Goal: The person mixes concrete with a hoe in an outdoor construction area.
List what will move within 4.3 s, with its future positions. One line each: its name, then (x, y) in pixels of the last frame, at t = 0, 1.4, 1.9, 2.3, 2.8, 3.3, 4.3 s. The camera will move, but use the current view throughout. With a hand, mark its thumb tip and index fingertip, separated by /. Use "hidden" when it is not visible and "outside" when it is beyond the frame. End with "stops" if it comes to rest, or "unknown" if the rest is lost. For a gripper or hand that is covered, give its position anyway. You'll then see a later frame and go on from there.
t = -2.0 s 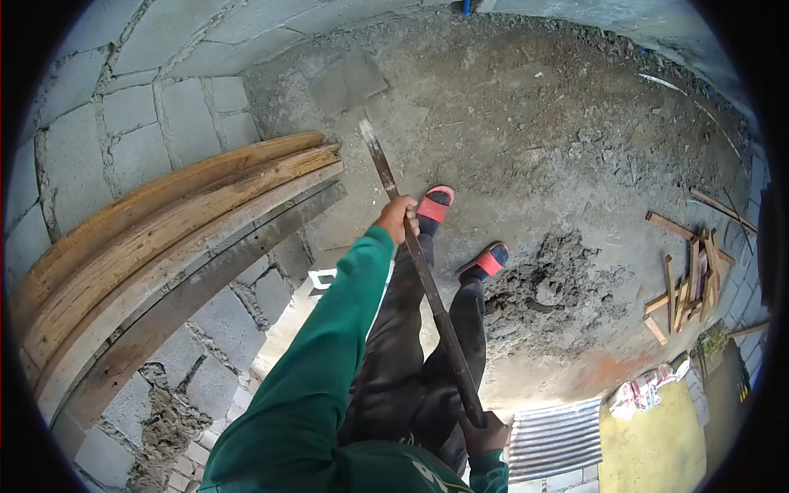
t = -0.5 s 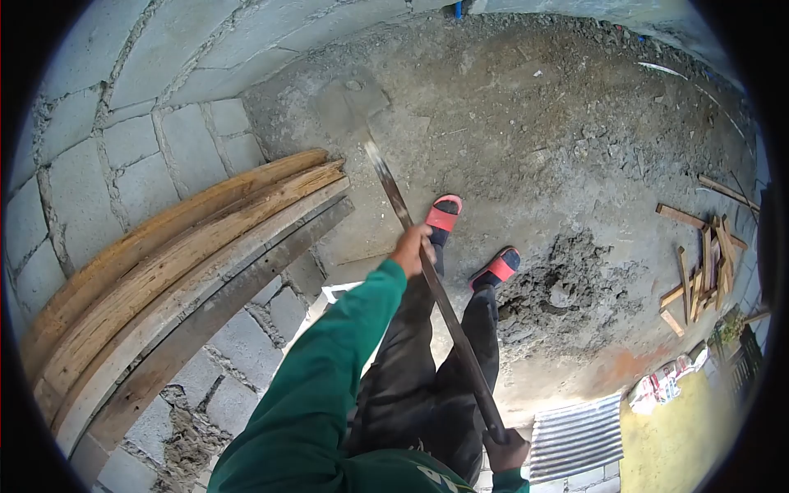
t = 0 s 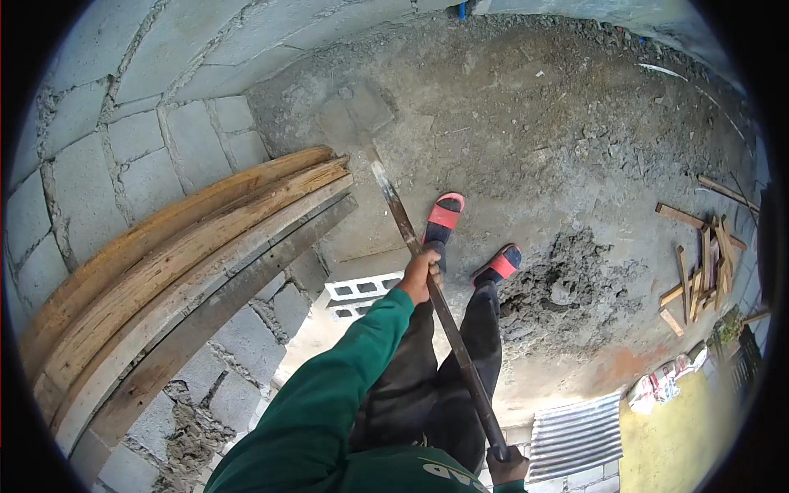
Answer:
long-handled metal shovel: (419, 259) (419, 243) (376, 276) (438, 249) (489, 267) (513, 301) (574, 337)
left hand: (436, 253)/(428, 260) (421, 213)/(420, 218) (355, 225)/(349, 233) (415, 192)/(401, 190) (505, 271)/(494, 270) (488, 219)/(482, 223) (557, 324)/(548, 320)
right hand: (489, 449)/(499, 454) (480, 430)/(487, 435) (467, 439)/(467, 440) (537, 401)/(519, 405) (534, 488)/(519, 488) (550, 453)/(535, 454) (556, 490)/(548, 491)

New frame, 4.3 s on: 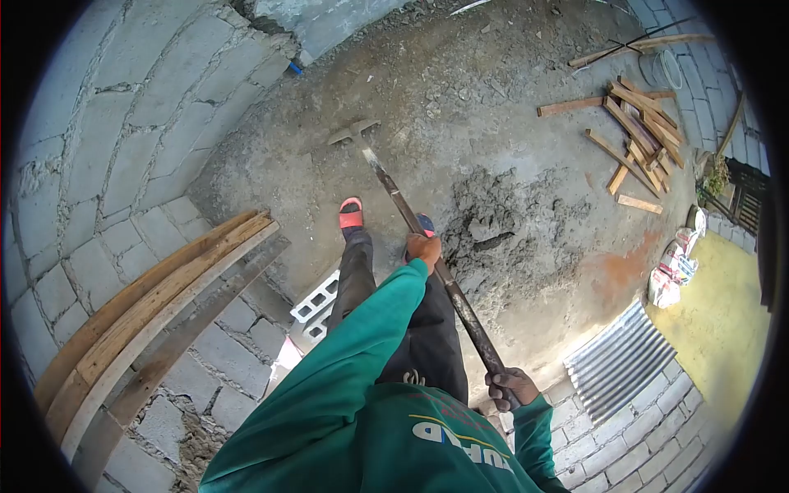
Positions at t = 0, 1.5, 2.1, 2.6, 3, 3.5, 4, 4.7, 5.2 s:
long-handled metal shovel: (414, 227) (729, 216) (720, 89) (690, 186) (621, 284) (524, 331) (569, 231) (583, 14) (742, 195)
left hand: (428, 236)/(421, 237) (265, 163)/(265, 151) unknown
right hand: (497, 377)/(488, 381) (740, 273)/(736, 246) unknown

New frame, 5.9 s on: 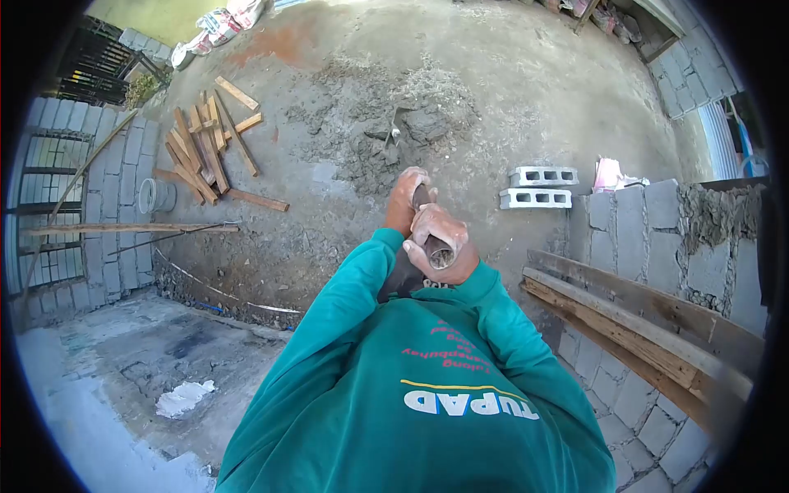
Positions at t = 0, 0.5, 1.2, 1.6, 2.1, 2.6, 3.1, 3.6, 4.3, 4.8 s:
long-handled metal shovel: (419, 195) (429, 154) outside (459, 7) outside outside outside outside outside outside
left hand: (435, 192)/(428, 180) (433, 155)/(426, 145) outside (468, 38)/(463, 37) (498, 13)/(494, 12) (518, 5)/(514, 4) outside outside outside outside
right hand: (411, 240)/(426, 241) (424, 206)/(443, 197) unknown

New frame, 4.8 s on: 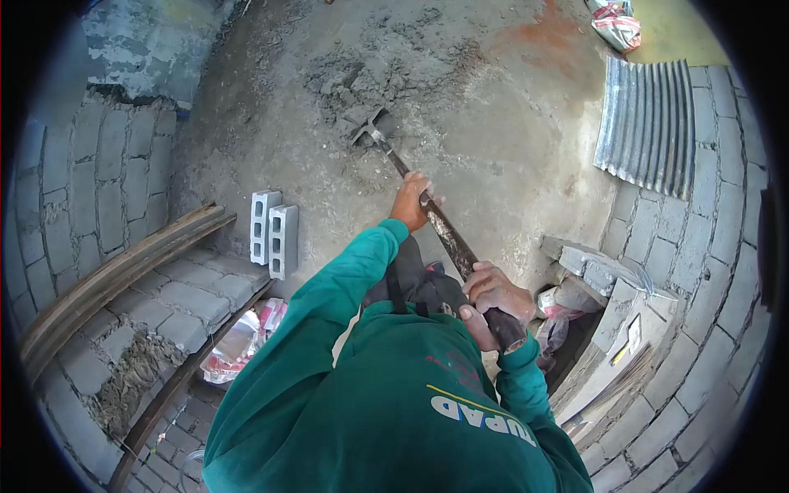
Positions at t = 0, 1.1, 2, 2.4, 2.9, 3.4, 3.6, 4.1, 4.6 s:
long-handled metal shovel: (433, 212) (550, 274) (479, 217) (539, 261) (667, 192) (544, 70) (616, 28) (601, 34) (600, 3)
left hand: (441, 197)/(427, 195) (536, 235)/(516, 231) (476, 203)/(466, 200) (516, 229)/(506, 229) (613, 151)/(601, 158) (512, 79)/(504, 77) (575, 45)/(568, 43) (569, 40)/(560, 41) (554, 11)/(555, 12)
right hand: (467, 304)/(484, 311) (656, 439)/(662, 416) (535, 301)/(548, 309) (599, 353)/(609, 356) (751, 318)/(748, 308) (622, 102)/(630, 101) (724, 82)/(718, 86) (656, 50)/(659, 49) (661, 4)/outside

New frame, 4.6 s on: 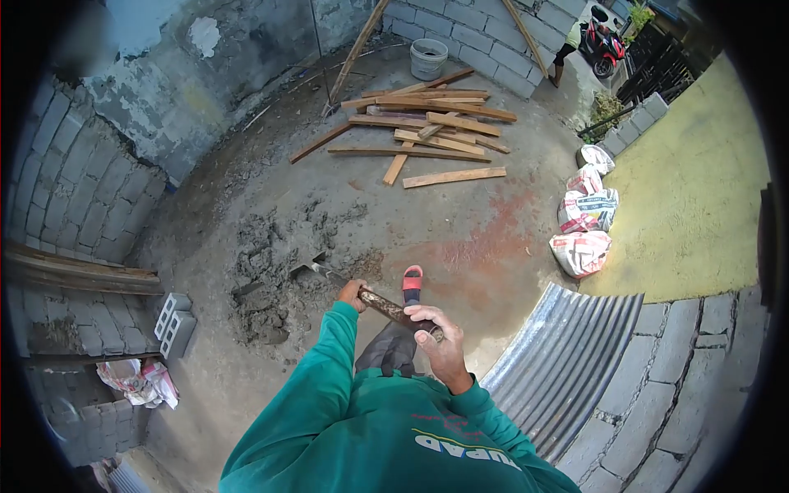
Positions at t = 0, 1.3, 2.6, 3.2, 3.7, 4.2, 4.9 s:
long-handled metal shovel: (369, 297) (475, 239) (411, 280) (461, 279) (519, 281) (470, 283) (406, 306)
left hand: (361, 279)/(361, 282) (471, 235)/(475, 242) (410, 274)/(414, 277) (461, 269)/(467, 273) (536, 273)/(537, 278) (480, 272)/(481, 278) (416, 299)/(416, 304)
right hand: (413, 330)/(415, 317) (594, 245)/(594, 238) (528, 269)/(536, 268) (579, 265)/(582, 259) (633, 274)/(637, 270) (584, 276)/(591, 272) (522, 325)/(529, 318)

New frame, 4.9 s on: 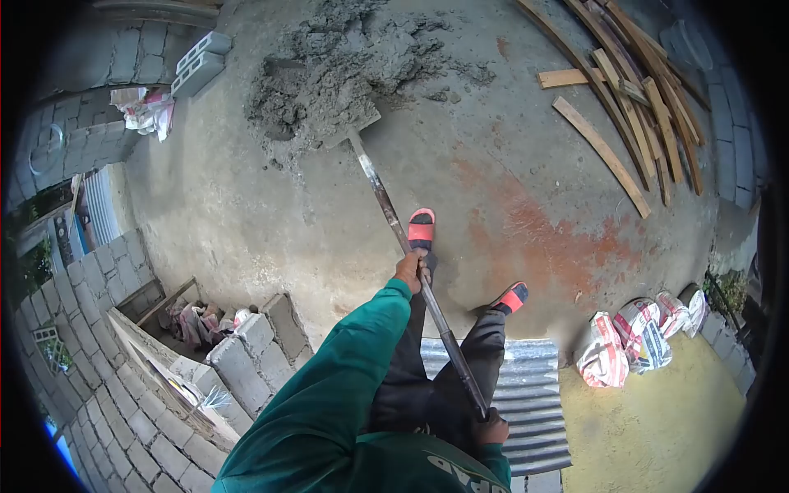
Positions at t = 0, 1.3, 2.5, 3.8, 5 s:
long-handled metal shovel: (406, 248) (483, 402) (331, 257) (586, 265) (431, 110)
left hand: (426, 251)/(419, 258) (502, 412)/(494, 417) (356, 265)/(351, 270) (606, 259)/(599, 266) (405, 108)/(398, 120)
right hand: (471, 412)/(486, 412) outside (411, 430)/(422, 438) (636, 441)/(640, 441) (618, 243)/(617, 249)

